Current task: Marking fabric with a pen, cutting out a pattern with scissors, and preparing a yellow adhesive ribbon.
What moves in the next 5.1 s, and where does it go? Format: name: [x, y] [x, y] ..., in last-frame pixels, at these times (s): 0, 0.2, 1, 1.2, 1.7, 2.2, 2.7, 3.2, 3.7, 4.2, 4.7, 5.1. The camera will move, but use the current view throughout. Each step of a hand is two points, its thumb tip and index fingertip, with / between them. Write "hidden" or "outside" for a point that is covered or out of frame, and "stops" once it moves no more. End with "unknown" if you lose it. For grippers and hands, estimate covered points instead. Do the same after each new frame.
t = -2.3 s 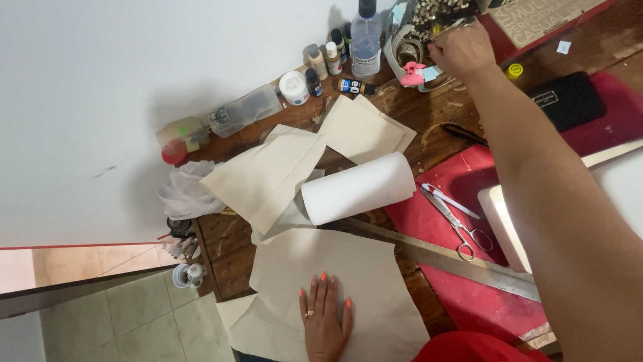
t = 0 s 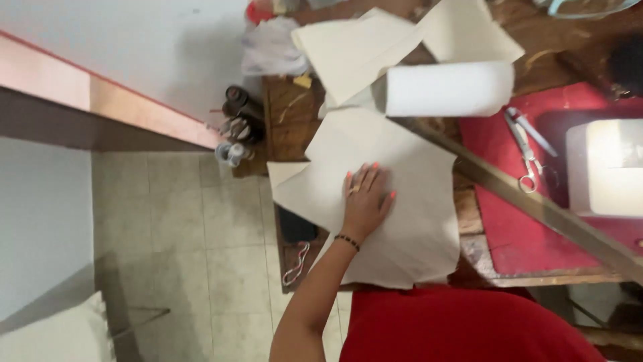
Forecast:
yellow ribbon with green tip: hidden hidden [413, 286] [396, 275] [386, 282] [378, 256] [416, 264] [411, 294] [407, 291] [405, 283] stops
white pen with red trim: [533, 134] [533, 134] [533, 134] [533, 134] [533, 134] [496, 136] [418, 261] [395, 290] [400, 286] [397, 283] [395, 285] [404, 294]
left hand: [396, 196]/[384, 169] [443, 230]/[410, 171] [333, 316]/[336, 325] [315, 310]/[320, 306] [383, 293]/[387, 291] [374, 267]/[383, 253] [414, 274]/[411, 264] [403, 294]/[401, 293] [404, 290]/[406, 287] [392, 283]/[393, 278] [389, 281]/[389, 277] [390, 286]/[391, 283]

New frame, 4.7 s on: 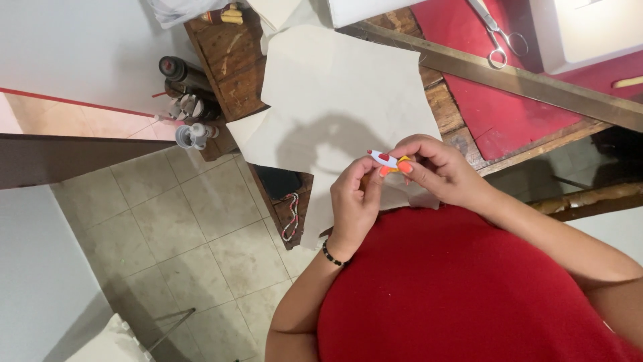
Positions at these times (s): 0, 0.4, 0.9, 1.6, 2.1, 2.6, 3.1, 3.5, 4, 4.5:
yellow ribbon with green tip: [401, 163] [399, 162] [394, 159] [380, 167] [367, 177] [365, 182] [363, 181] [362, 180] [375, 142] [386, 147]
white pen with red trim: [387, 160] [399, 167] [395, 166] [412, 144] [415, 150] [403, 151] [402, 151] [401, 151] [400, 185] [391, 184]
left hand: [382, 168]/[381, 165] [383, 171]/[384, 167] [370, 170]/[372, 167] [360, 197]/[365, 193] [316, 221]/[321, 218] [322, 228]/[327, 226] [319, 225]/[324, 223] [317, 224]/[322, 222] [349, 170]/[344, 149] [390, 189]/[392, 183]
right hand: [404, 163]/[392, 158] [405, 150]/[410, 166] [408, 147]/[401, 166] [408, 150]/[402, 137] [406, 151]/[406, 140] [401, 153]/[399, 143] [400, 154]/[398, 144] [400, 154]/[398, 145] [391, 190]/[396, 166] [408, 180]/[402, 137]

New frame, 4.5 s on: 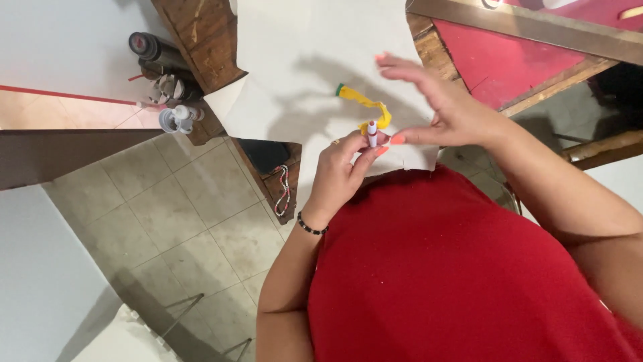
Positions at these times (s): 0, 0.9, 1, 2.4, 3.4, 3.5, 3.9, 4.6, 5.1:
yellow ribbon with green tip: [370, 103] [371, 139] [370, 139] [370, 156] [381, 130] [390, 128] [394, 118] [399, 113] [397, 114]
white pen with red trim: [373, 136] [346, 167] [346, 167] [356, 156] [373, 123] [363, 115] [369, 113] [378, 119] [364, 101]
left hand: [377, 148]/[379, 141] [359, 174]/[361, 170] [358, 174]/[360, 170] [351, 170]/[364, 166] [370, 125]/[367, 119] [384, 125]/[369, 119] [390, 134]/[383, 127] [386, 121]/[385, 123] [384, 123]/[395, 106]
right hand: [395, 134]/[384, 85] [397, 110]/[393, 110] [396, 110]/[392, 109] [367, 148]/[348, 140] [391, 132]/[389, 131] [395, 134]/[390, 128] [408, 128]/[404, 122] [409, 120]/[410, 105] [405, 117]/[400, 111]

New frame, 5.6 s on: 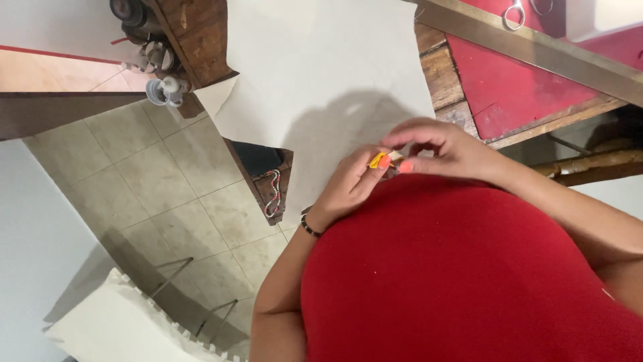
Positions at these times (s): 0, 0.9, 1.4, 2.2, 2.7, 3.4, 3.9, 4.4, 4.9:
yellow ribbon with green tip: [379, 160] [380, 170] [387, 170] [397, 162] [385, 142] [380, 160] [409, 134] [411, 101] [389, 97]
white pen with red trim: [393, 161] [388, 156] [386, 172] [391, 173] [395, 164] [408, 149] [438, 99] [430, 62] [397, 70]
large cream fabric piece with notched edge: [318, 87] [318, 87] [318, 87] [318, 87] [318, 87] [318, 87] [321, 90] [316, 98] [307, 105]
left hand: [387, 164]/[396, 155] [387, 175]/[384, 162] [382, 173]/[394, 169] [367, 188]/[364, 185] [381, 165]/[392, 159] [372, 171]/[377, 166] [354, 189]/[355, 164] [372, 188]/[376, 167] [389, 177]/[366, 143]
right hand: [401, 161]/[386, 137] [396, 173]/[400, 168] [402, 183]/[386, 179] [430, 131]/[425, 127] [404, 174]/[385, 150] [410, 155]/[400, 146] [420, 118]/[437, 89] [421, 74]/[423, 52] [410, 82]/[396, 65]

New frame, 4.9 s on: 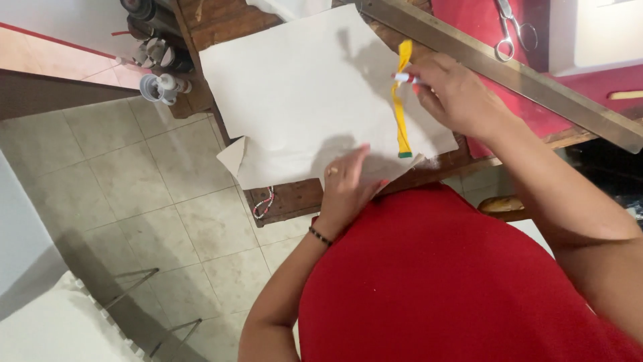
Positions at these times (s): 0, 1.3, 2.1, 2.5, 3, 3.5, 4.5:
yellow ribbon with green tip: [398, 104] [527, 104] [448, 152] [433, 102] [411, 112] [418, 91] [409, 90]
white pen with red trim: [408, 78] [515, 112] [449, 169] [444, 113] [428, 117] [433, 88] [426, 97]
left hand: [389, 183]/[370, 147] [407, 181]/[398, 148] [415, 159]/[395, 110] [401, 142]/[387, 108] [359, 135]/[362, 122] [365, 115]/[366, 90] [359, 115]/[357, 92]
right hand: [419, 91]/[407, 74] [488, 99]/[498, 90] [408, 159]/[409, 157] [406, 119]/[405, 134] [399, 124]/[401, 124] [401, 95]/[395, 94] [397, 102]/[400, 97]

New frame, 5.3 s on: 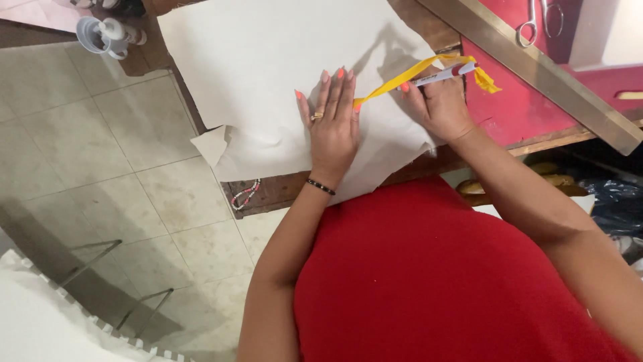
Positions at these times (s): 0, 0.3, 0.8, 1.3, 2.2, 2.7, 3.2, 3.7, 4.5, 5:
yellow ribbon with green tip: [418, 68] [411, 68] [385, 92] [389, 90] [411, 62] [397, 84] [414, 74] [431, 106] [351, 123] [332, 121]
white pen with red trim: [440, 76] [432, 77] [419, 79] [419, 80] [419, 82] [412, 81] [427, 81] [389, 113] [318, 125] [309, 119]
left hand: [353, 107]/[351, 75] [345, 111]/[347, 83] [307, 139]/[311, 129] [317, 131]/[317, 127] [387, 97]/[385, 60] [342, 116]/[345, 108] [347, 115]/[349, 106] [385, 133]/[385, 122] [329, 132]/[329, 127] [322, 128]/[322, 118]
right hand: [405, 83]/[406, 81] [400, 85]/[412, 86] [393, 91]/[406, 87] [395, 94]/[399, 80] [397, 91]/[397, 83] [399, 100]/[406, 93] [399, 105]/[402, 96] [379, 137]/[401, 128] [383, 115]/[374, 124] [381, 118]/[378, 114]

